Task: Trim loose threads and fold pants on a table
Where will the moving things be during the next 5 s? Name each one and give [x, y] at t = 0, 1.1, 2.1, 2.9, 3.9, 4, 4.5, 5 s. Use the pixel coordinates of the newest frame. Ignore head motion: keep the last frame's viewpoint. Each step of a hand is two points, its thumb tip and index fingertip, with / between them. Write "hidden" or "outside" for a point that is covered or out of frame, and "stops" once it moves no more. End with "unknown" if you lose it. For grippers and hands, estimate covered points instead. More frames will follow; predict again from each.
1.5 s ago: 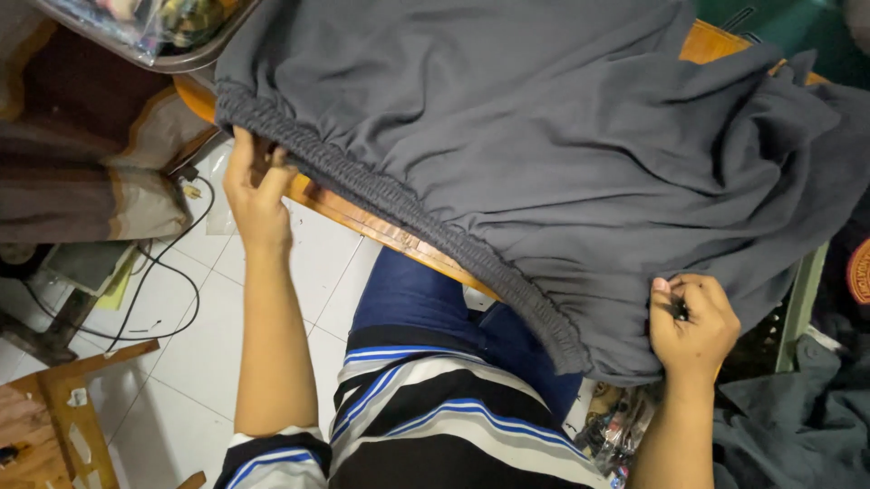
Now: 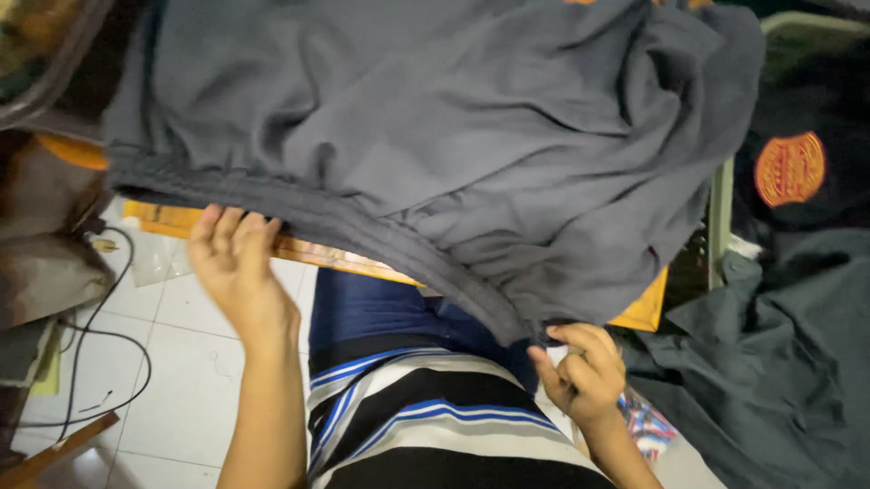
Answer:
gray elastic-waist shorts: [435, 143] [379, 141] [382, 239] [362, 207] [354, 119] [367, 107] [333, 106] [334, 94]
black thread snips: hidden [694, 242] [772, 316] [794, 278] [692, 181] [756, 150] [619, 45] outside
left hand: [261, 226]/[224, 220] [246, 322]/[233, 300] [159, 387]/[179, 412] [244, 419]/[219, 347] [115, 243]/[78, 197] [140, 262]/[99, 201] [171, 288]/[159, 268] [247, 245]/[213, 228]
right hand: [530, 354]/[570, 379] [665, 229]/[678, 261] [722, 334]/[733, 332] [728, 289]/[761, 285] [649, 190]/[694, 176] [691, 177]/[739, 163] [764, 52]/[755, 16] outside

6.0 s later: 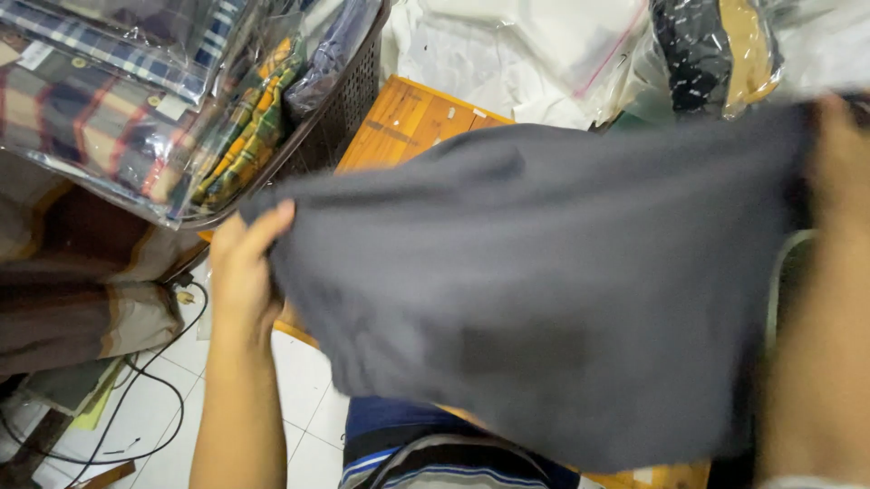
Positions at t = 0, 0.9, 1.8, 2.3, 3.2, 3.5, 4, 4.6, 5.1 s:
gray elastic-waist shorts: [537, 278] [507, 265] [507, 347] [477, 234] [507, 250] [514, 253] [498, 234] [239, 14] outside
black thread snips: hidden [682, 216] [859, 418] hidden hidden hidden hidden [536, 155] [524, 219]
left hand: [289, 209]/[288, 200] [374, 346]/[309, 290] [255, 402]/[199, 402] [393, 235]/[348, 191] [337, 277]/[299, 263] [407, 271]/[380, 251] [437, 237]/[418, 234] [181, 79]/[153, 70] outside
right hand: [828, 93]/[820, 90] [666, 208]/[682, 213] [805, 429]/[818, 396] [604, 189]/[641, 184] [695, 261]/[749, 256] [523, 234]/[558, 199] [579, 204]/[593, 218] [485, 161]/[517, 173] [507, 217]/[509, 226]

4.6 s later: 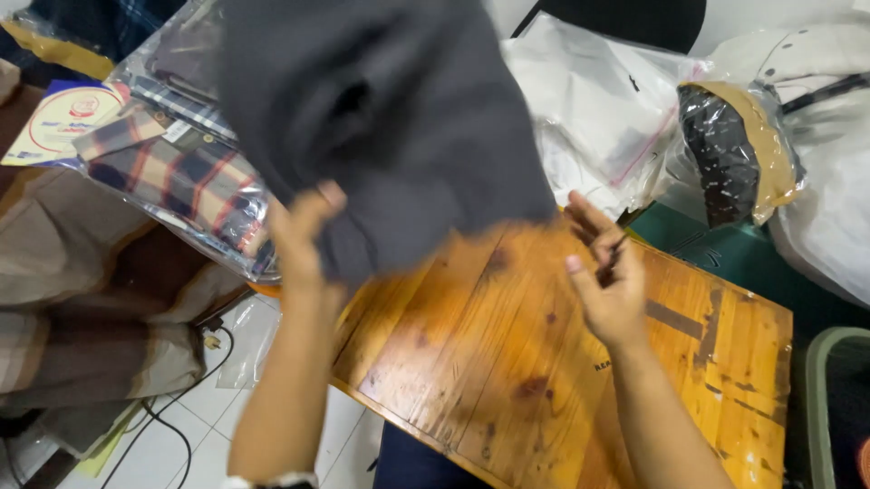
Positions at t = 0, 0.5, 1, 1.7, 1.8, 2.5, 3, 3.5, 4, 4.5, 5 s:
gray elastic-waist shorts: [381, 129] [218, 20] [293, 37] hidden hidden hidden hidden hidden hidden hidden hidden
black thread snips: [614, 253] [581, 301] [556, 291] [698, 451] [704, 459] [681, 368] [550, 324] [664, 386] [622, 353] outside [464, 246]
black shirt with orange badge: [851, 428] [851, 428] [851, 428] [851, 428] [851, 428] [851, 428] outside outside outside outside [784, 378]
left hand: [338, 176]/[308, 165] [238, 50]/[234, 73] [486, 228]/[478, 202] [488, 247]/[476, 213] [491, 250]/[478, 215] [701, 375]/[703, 368] [560, 328]/[563, 322] [689, 398]/[685, 402] [658, 380]/[655, 373] outside [563, 321]/[562, 317]
right hand: [568, 253]/[596, 266] [565, 298]/[566, 306] [563, 290]/[550, 297] [691, 444]/[704, 466] [698, 446]/[711, 475] [735, 387]/[728, 347] outside [667, 435]/[656, 428] outside outside outside

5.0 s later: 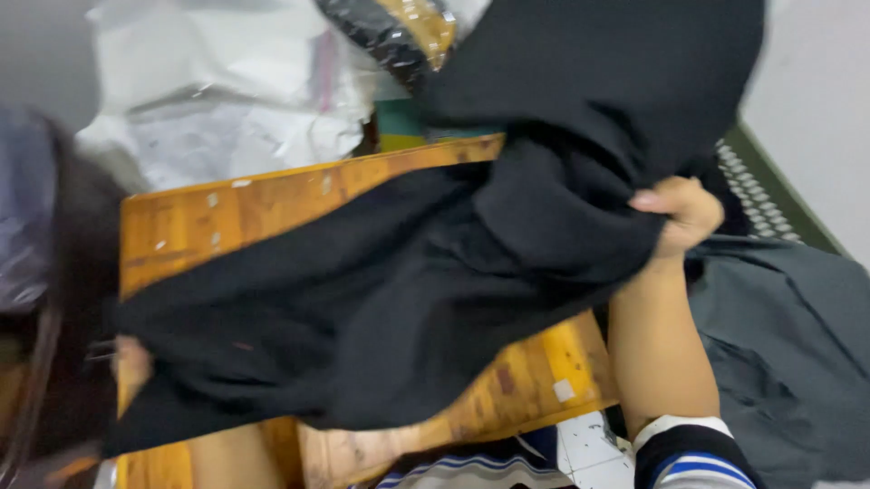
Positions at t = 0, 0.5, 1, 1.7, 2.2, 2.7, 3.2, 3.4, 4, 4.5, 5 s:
black thread snips: [103, 350] [135, 470] [324, 392] [306, 377] [311, 380] [279, 392] [230, 409] [300, 370] [340, 376] [302, 386] hidden
black shirt with orange badge: [489, 238] [341, 268] [331, 282] [322, 281] [331, 283] [332, 321] [554, 250] [646, 141] [636, 158] stops
gray-green shirt: [788, 360] [788, 360] [788, 360] [788, 360] [788, 360] [788, 360] [788, 360] [788, 360] [751, 348] [639, 344] [484, 305]
left hand: [303, 321]/[308, 311] [170, 435]/[134, 432] [329, 383]/[331, 357] [317, 359]/[306, 336] [302, 379]/[310, 353] outside [260, 366]/[271, 363] [331, 345]/[335, 340] [365, 367]/[372, 360] [334, 369]/[338, 330] [356, 400]/[317, 322]
right hand: [645, 199]/[650, 141] [394, 294]/[412, 233] [417, 367]/[416, 321] [401, 376]/[400, 376] [510, 290]/[545, 242] [359, 350]/[318, 340] [626, 193]/[606, 181] [697, 157]/[704, 166] [741, 331]/[844, 270] [511, 342]/[502, 303] [257, 443]/[257, 442]

